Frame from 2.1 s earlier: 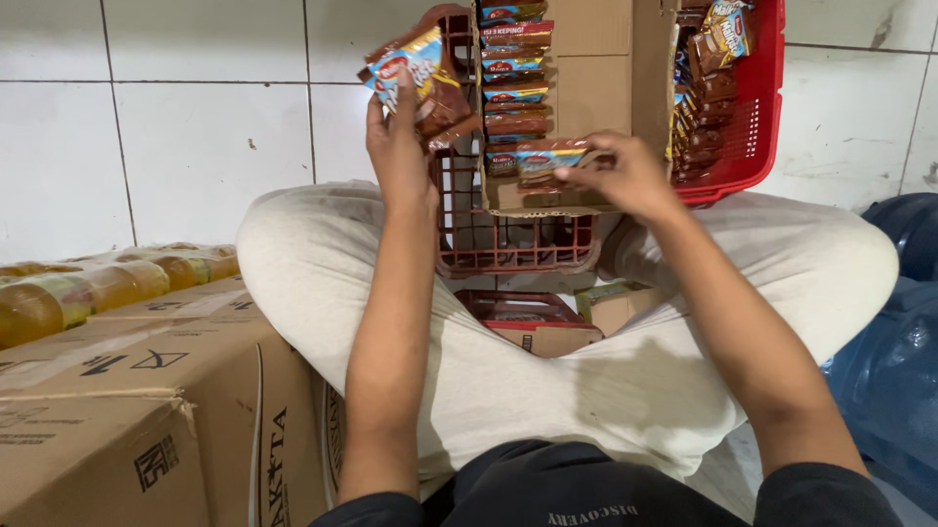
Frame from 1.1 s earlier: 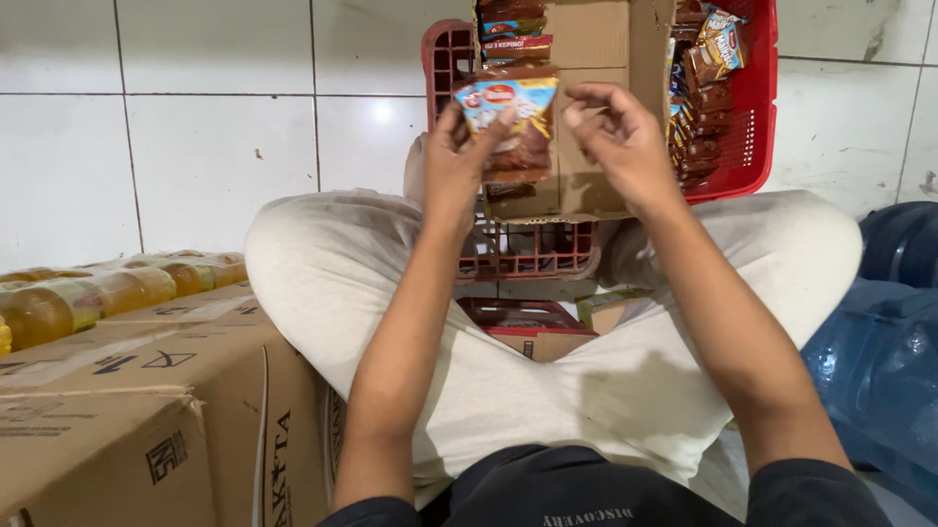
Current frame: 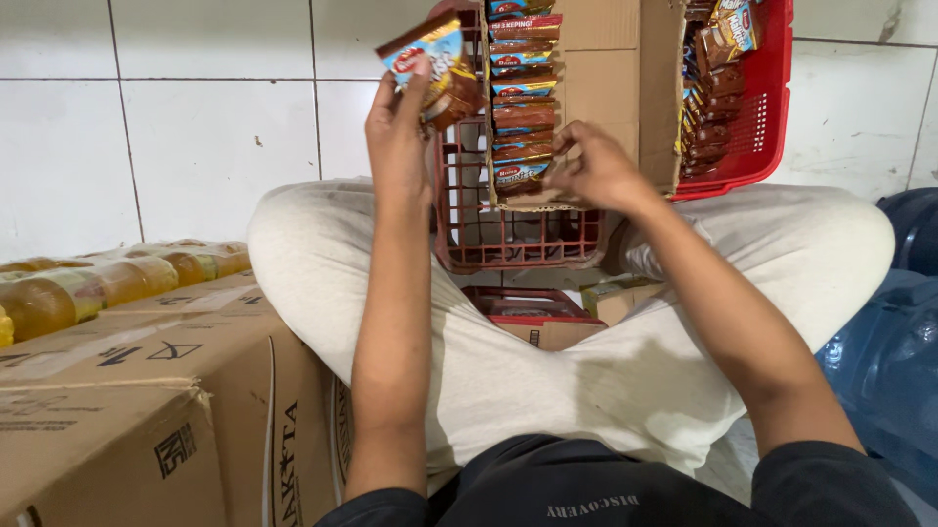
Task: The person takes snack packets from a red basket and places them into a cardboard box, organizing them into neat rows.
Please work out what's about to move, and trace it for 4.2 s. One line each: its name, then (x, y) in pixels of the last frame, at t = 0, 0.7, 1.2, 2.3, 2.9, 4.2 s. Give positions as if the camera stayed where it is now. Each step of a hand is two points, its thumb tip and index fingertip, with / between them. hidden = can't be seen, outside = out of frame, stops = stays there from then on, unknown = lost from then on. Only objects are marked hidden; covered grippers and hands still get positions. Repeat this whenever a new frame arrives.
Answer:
open cardboard box: (585, 88) (585, 88) (585, 88) (581, 69) (581, 76) (594, 82)
brown and blue snack packet: (431, 72) (548, 174) (518, 172) (518, 188) stops
bunch of snack packets: hidden hidden hidden (699, 117) (699, 117) (721, 137)
left hand: (424, 67)/(424, 55) (448, 78)/(469, 75) (457, 85)/(476, 96) (645, 158)/(679, 124) (688, 127)/(701, 96) (652, 154)/(666, 131)
right hand: (547, 174)/(560, 148) (556, 179)/(564, 163) (525, 187)/(548, 153) (756, 123)/(787, 93) (678, 137)/(716, 78) (735, 145)/(754, 120)

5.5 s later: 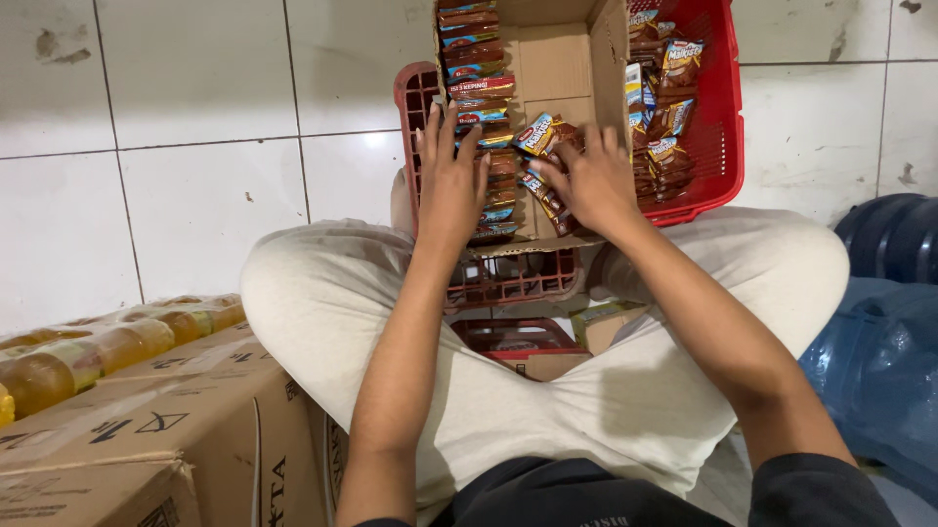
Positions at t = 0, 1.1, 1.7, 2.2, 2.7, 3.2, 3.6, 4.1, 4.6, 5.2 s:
brown and blue Malkist packet: (547, 139) (498, 133) (504, 124) (550, 88) (540, 97) (501, 135) (492, 145) (504, 146) stops
left hand: (484, 156)/(476, 126) (474, 132)/(475, 118) (484, 131)/(484, 119) (485, 159)/(481, 140) (490, 170)/(483, 146) (493, 178)/(458, 137) (496, 159)/(446, 111) (492, 158)/(446, 117) (509, 166)/(481, 120) (510, 166)/(483, 122)
right hand: (537, 174)/(561, 142) (524, 120)/(521, 114) (524, 117)/(522, 100) (569, 97)/(570, 89) (557, 105)/(560, 93) (512, 133)/(522, 114) (504, 148)/(511, 135) (512, 133)/(513, 131) (545, 118)/(528, 122) (553, 68)/(526, 76)

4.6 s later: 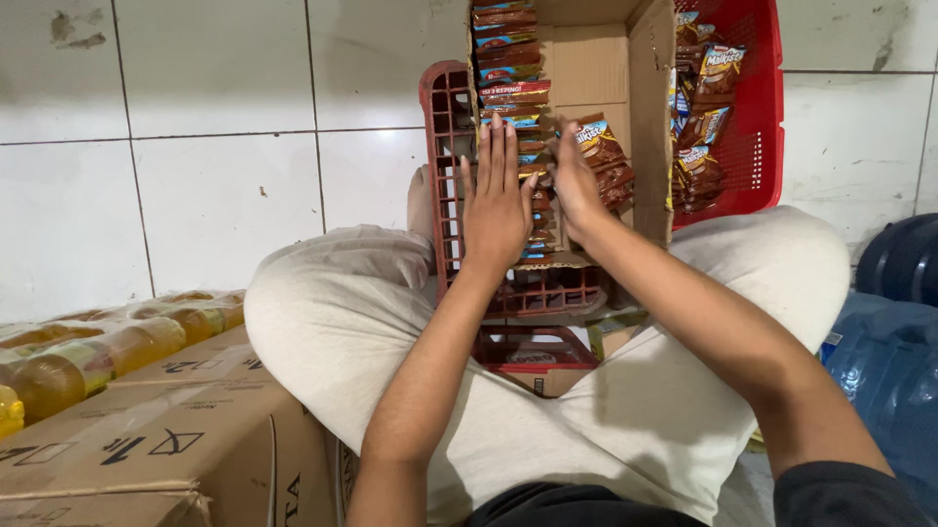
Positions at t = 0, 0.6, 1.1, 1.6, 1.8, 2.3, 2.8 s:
brown and blue Malkist packet: (595, 143) (595, 143) (595, 143) (595, 143) (592, 144) (587, 145) (626, 131)
left hand: (532, 176)/(505, 127) (533, 175)/(507, 129) (535, 175)/(507, 129) (535, 175)/(507, 128) (534, 174)/(505, 127) (542, 176)/(514, 132) (539, 178)/(518, 148)
right hand: (572, 126)/(551, 128) (584, 75)/(552, 79) (576, 73)/(547, 73) (574, 45)/(537, 39) (576, 45)/(542, 38) (579, 158)/(603, 106) (620, 133)/(631, 112)

